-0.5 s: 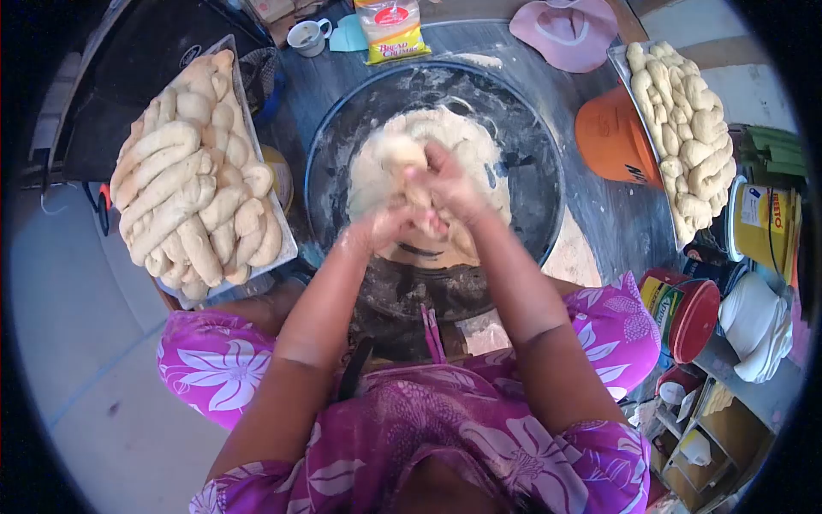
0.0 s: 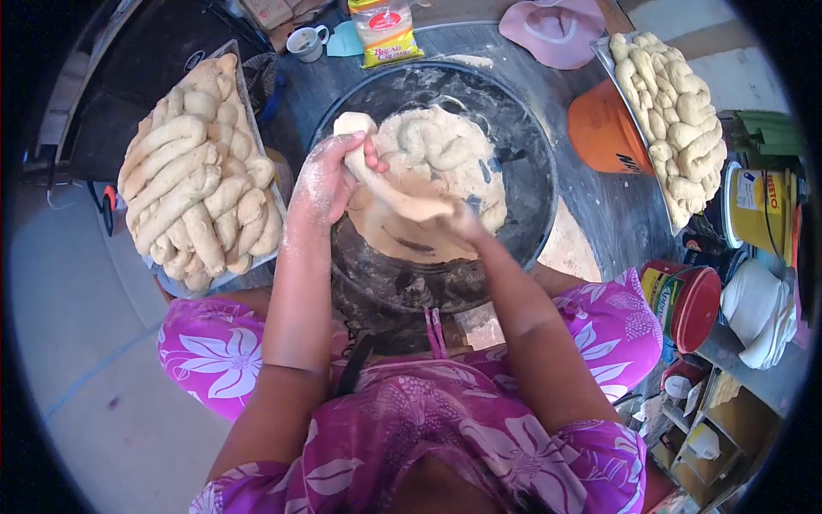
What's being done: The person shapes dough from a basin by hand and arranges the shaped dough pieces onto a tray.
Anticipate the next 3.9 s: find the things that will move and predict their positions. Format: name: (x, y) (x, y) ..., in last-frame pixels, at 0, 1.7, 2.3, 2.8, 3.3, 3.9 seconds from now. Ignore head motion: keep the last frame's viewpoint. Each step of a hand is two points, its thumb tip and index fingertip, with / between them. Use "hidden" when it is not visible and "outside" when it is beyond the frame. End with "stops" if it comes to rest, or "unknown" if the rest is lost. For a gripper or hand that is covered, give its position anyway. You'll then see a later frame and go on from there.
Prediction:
long rope of dough: (389, 193) (437, 260) (255, 126) (179, 328) (160, 290) (169, 200)
left hand: (358, 137)/(368, 152) (431, 236)/(436, 235) unknown
right hand: (436, 214)/(438, 202) (419, 248)/(422, 240) (360, 227)/(368, 206) (289, 139)/(283, 128) (166, 172)/(142, 150) (120, 157)/(140, 107)

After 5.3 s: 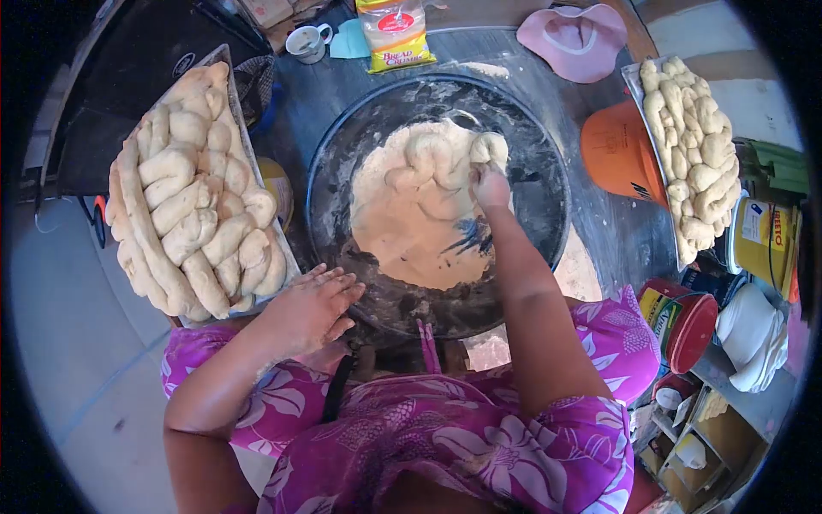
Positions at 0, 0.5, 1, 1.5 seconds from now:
left hand: (347, 324)/(358, 286) (350, 324)/(361, 284) (377, 360)/(392, 320) (380, 384)/(393, 347)
right hand: (476, 172)/(479, 169) (509, 162)/(509, 163) (567, 251)/(563, 254) (532, 249)/(533, 249)

